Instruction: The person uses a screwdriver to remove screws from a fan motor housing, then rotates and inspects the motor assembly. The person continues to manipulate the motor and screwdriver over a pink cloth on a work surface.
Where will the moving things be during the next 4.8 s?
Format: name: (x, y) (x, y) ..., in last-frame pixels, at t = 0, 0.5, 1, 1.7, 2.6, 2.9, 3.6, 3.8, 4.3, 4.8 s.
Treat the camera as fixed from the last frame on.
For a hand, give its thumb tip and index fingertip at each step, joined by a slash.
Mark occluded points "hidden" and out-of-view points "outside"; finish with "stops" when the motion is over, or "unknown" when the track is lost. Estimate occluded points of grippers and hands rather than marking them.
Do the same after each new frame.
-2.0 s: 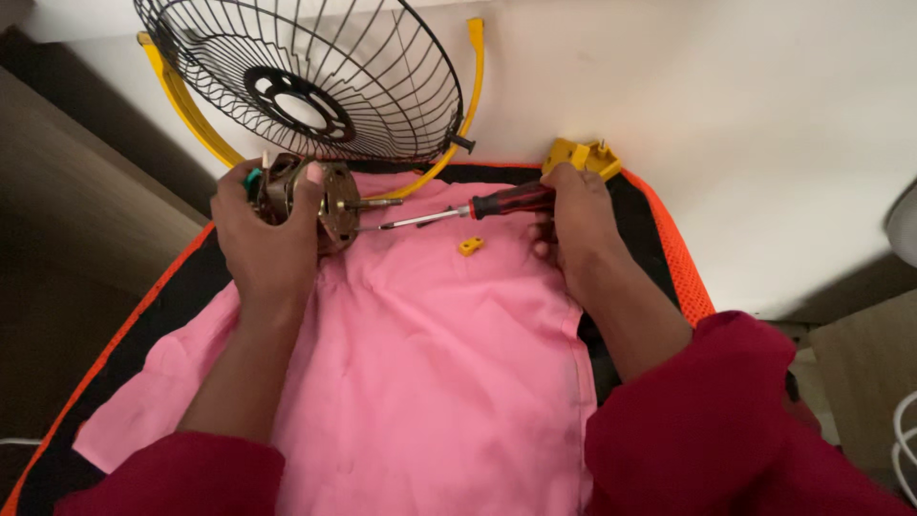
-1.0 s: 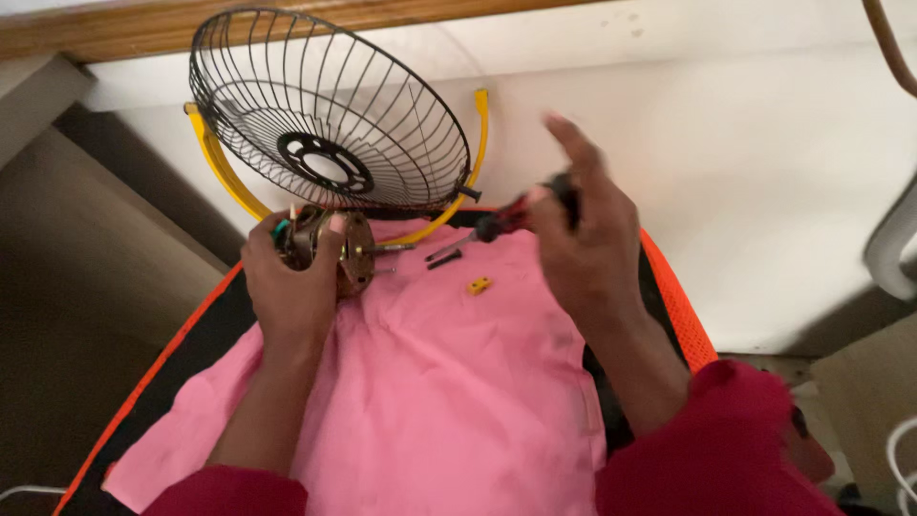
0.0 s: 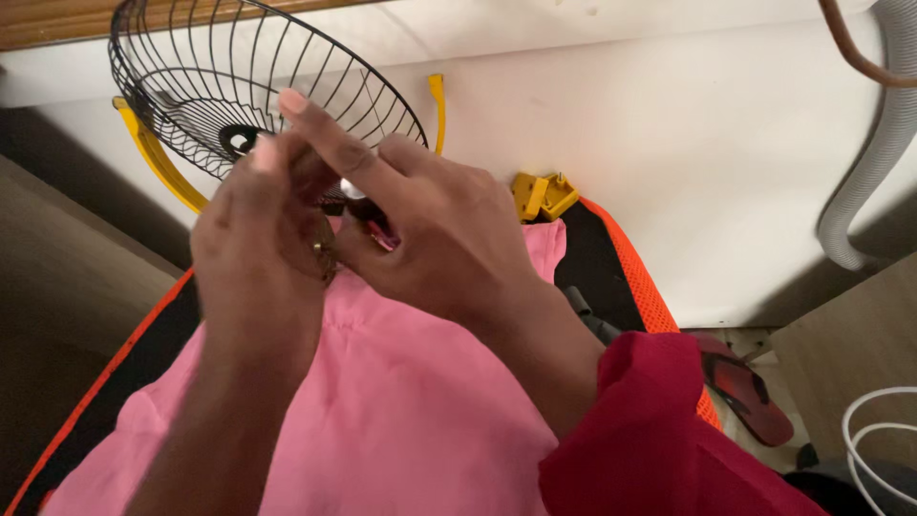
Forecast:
brass-coloured fan motor: (312, 244) hidden hidden hidden (290, 241) stops
screwdriver with red and black handle: (370, 218) (351, 224) (350, 224) (366, 238) (434, 274) (392, 317) (366, 299) stops
left hand: (264, 171)/(316, 144) (263, 142)/(293, 109) (270, 131)/(297, 100) (296, 129)/(326, 114) (327, 258)/(224, 197) (322, 255)/(216, 207) (313, 248)/(217, 202) (315, 247)/(221, 202) (315, 239)/(221, 205) (308, 237)/(229, 210)
right hand: (341, 227)/(302, 106) (319, 232)/(277, 121) (319, 218)/(296, 122) (326, 233)/(327, 175) (496, 207)/(492, 229) (438, 270)/(454, 273) (354, 267)/(362, 263) (353, 265)/(361, 268) stops

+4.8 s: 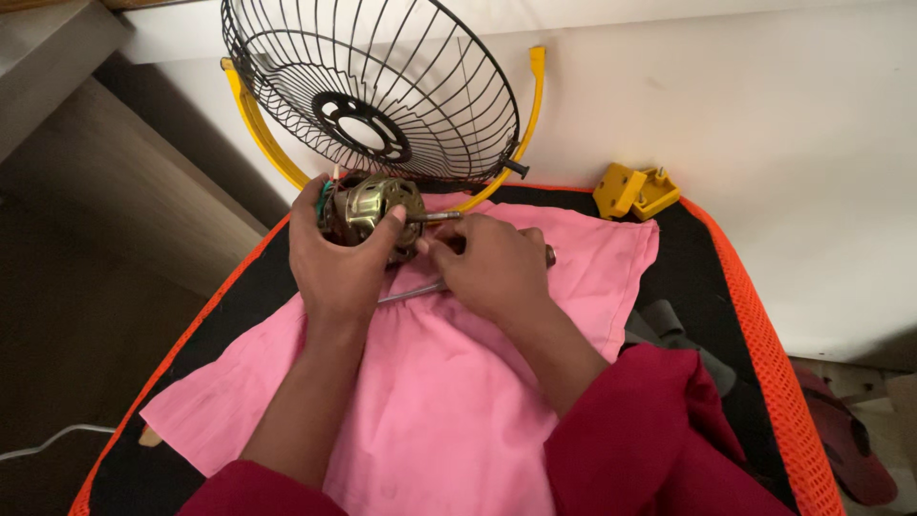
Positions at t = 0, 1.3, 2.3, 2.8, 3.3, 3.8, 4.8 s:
brass-coloured fan motor: (375, 214) (381, 215) (379, 215) (377, 215) (377, 215) (350, 214) (348, 215)
left hand: (396, 212)/(324, 177) (404, 213)/(335, 180) (404, 211)/(334, 182) (403, 212)/(334, 181) (399, 214)/(332, 184) (322, 197)/(316, 176) (284, 198)/(352, 174)
right hand: (430, 248)/(437, 251) (434, 246)/(444, 258) (429, 253)/(441, 256) (431, 246)/(443, 259) (444, 249)/(448, 243) (470, 224)/(479, 222) (468, 221)/(465, 199)

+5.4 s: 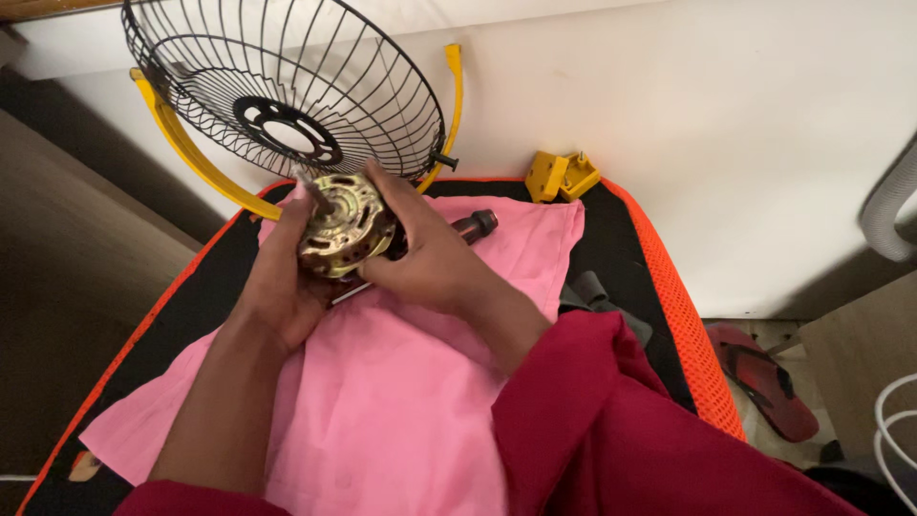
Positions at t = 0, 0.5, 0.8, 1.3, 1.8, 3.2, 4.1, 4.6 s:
brass-coloured fan motor: (347, 226) (349, 215) (355, 204) (356, 223) (354, 228) (330, 220) (333, 223) (333, 232)
left hand: (303, 193)/(342, 193) (247, 179)/(357, 185) (331, 213)/(364, 191) (354, 243)/(358, 205) (352, 256)/(352, 206) (297, 224)/(329, 203) (293, 226)/(336, 212) (299, 234)/(337, 214)
right hand: (361, 271)/(368, 159) (354, 250)/(368, 179) (356, 218)/(378, 168) (357, 242)/(371, 192) (363, 244)/(357, 210) (442, 168)/(419, 135) (447, 161)/(431, 148) (365, 191)/(378, 185)

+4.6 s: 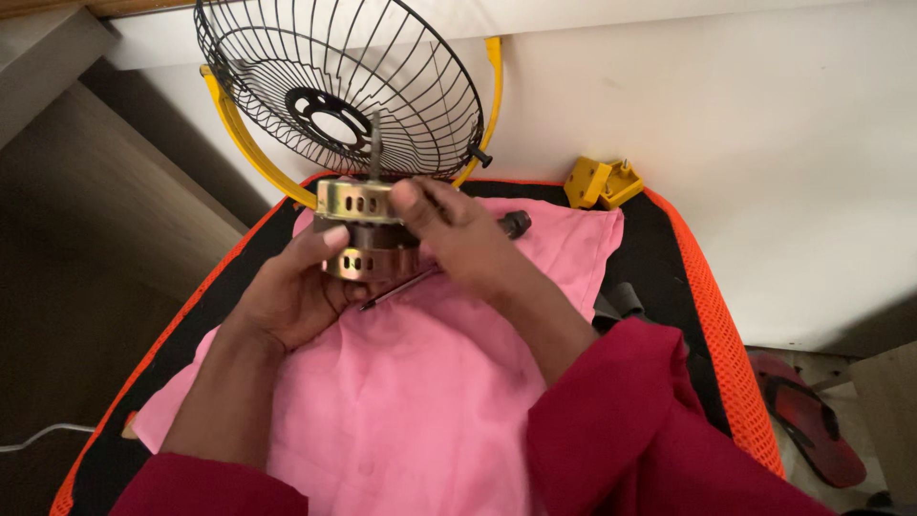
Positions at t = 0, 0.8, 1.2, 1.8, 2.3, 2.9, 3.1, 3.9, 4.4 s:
brass-coloured fan motor: (367, 229) (385, 241) (384, 211) (384, 207) (376, 201) (375, 201) (374, 201) (356, 202) (355, 202)
left hand: (334, 230)/(371, 212) (338, 258)/(379, 222) (315, 187)/(369, 200) (304, 183)/(364, 183) (266, 185)/(373, 162) (269, 188)/(377, 164) (272, 189)/(378, 166) (265, 181)/(356, 152) (256, 188)/(350, 151)
right hand: (400, 191)/(414, 186) (372, 258)/(385, 207) (368, 218)/(383, 191) (372, 215)/(382, 192) (365, 225)/(400, 160) (357, 243)/(406, 148) (353, 246)/(400, 145) (326, 252)/(379, 155) (313, 244)/(362, 155)

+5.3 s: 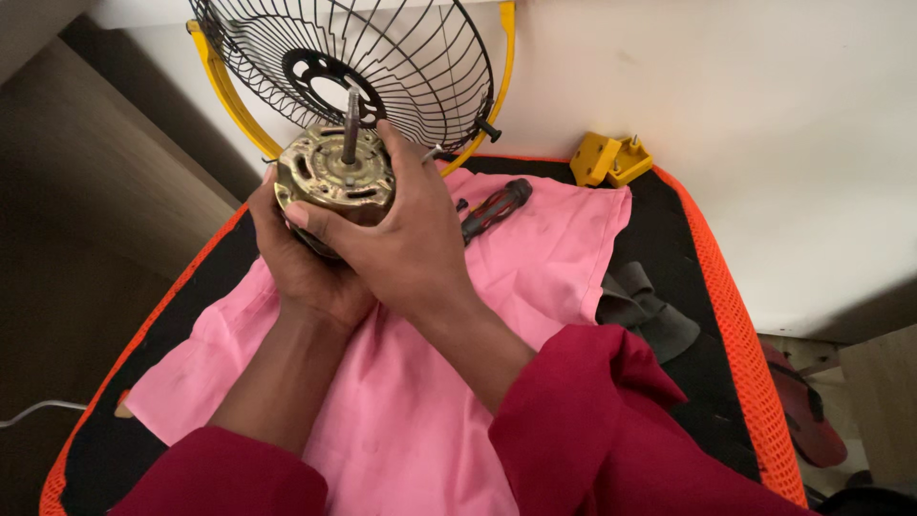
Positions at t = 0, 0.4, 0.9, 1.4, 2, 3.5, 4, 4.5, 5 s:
brass-coloured fan motor: (335, 183) (343, 178) (336, 187) (357, 191) (370, 188) (370, 191) (369, 192) (369, 185) (363, 191)
long silver screw: (433, 152) (438, 145) (433, 144) (446, 147) (462, 151) (465, 161) (457, 163) (466, 189) (543, 203)
left hand: (265, 164)/(330, 127) (268, 160)/(338, 125) (265, 179)/(333, 136) (288, 169)/(355, 137) (303, 162)/(375, 139) (306, 166)/(371, 146) (287, 160)/(376, 140) (277, 155)/(365, 136) (296, 152)/(343, 137)
right hand: (288, 220)/(378, 126) (306, 200)/(383, 117) (315, 216)/(382, 135) (328, 214)/(424, 124) (336, 206)/(415, 124) (338, 206)/(418, 135) (344, 238)/(389, 145) (352, 242)/(418, 132) (353, 249)/(413, 135)

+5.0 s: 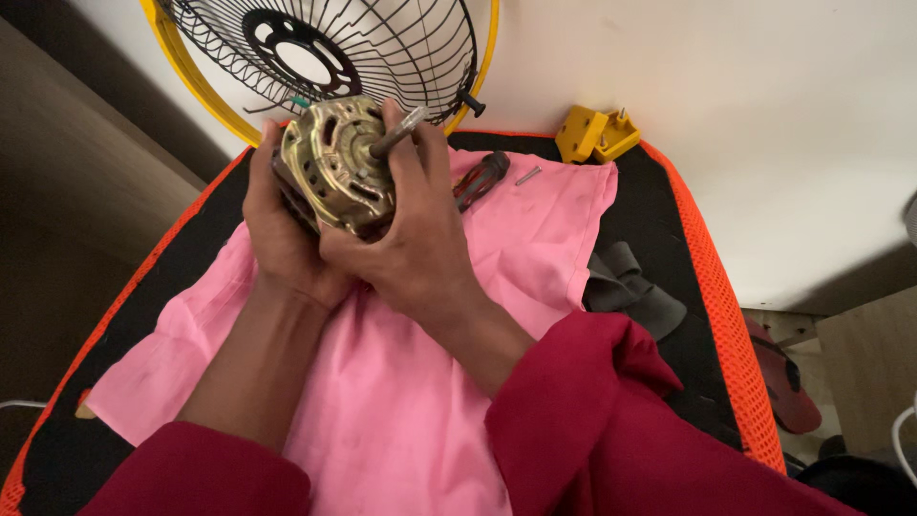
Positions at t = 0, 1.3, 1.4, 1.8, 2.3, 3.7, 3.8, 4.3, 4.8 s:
brass-coloured fan motor: (338, 168) (354, 165) (353, 163) (348, 166) (365, 156) (379, 155) (374, 157) (369, 169) (360, 163)
left hand: (263, 124)/(315, 108) (265, 126)/(363, 113) (266, 125)/(360, 110) (282, 132)/(349, 108) (289, 127)/(357, 113) (297, 134)/(374, 123) (297, 134)/(371, 120) (300, 134)/(369, 125) (282, 137)/(353, 113)
right hand: (329, 231)/(392, 105) (342, 223)/(404, 104) (342, 221)/(403, 102) (321, 208)/(382, 110) (339, 172)/(401, 104) (377, 176)/(425, 64) (373, 185)/(415, 68) (373, 203)/(402, 73) (349, 200)/(400, 83)

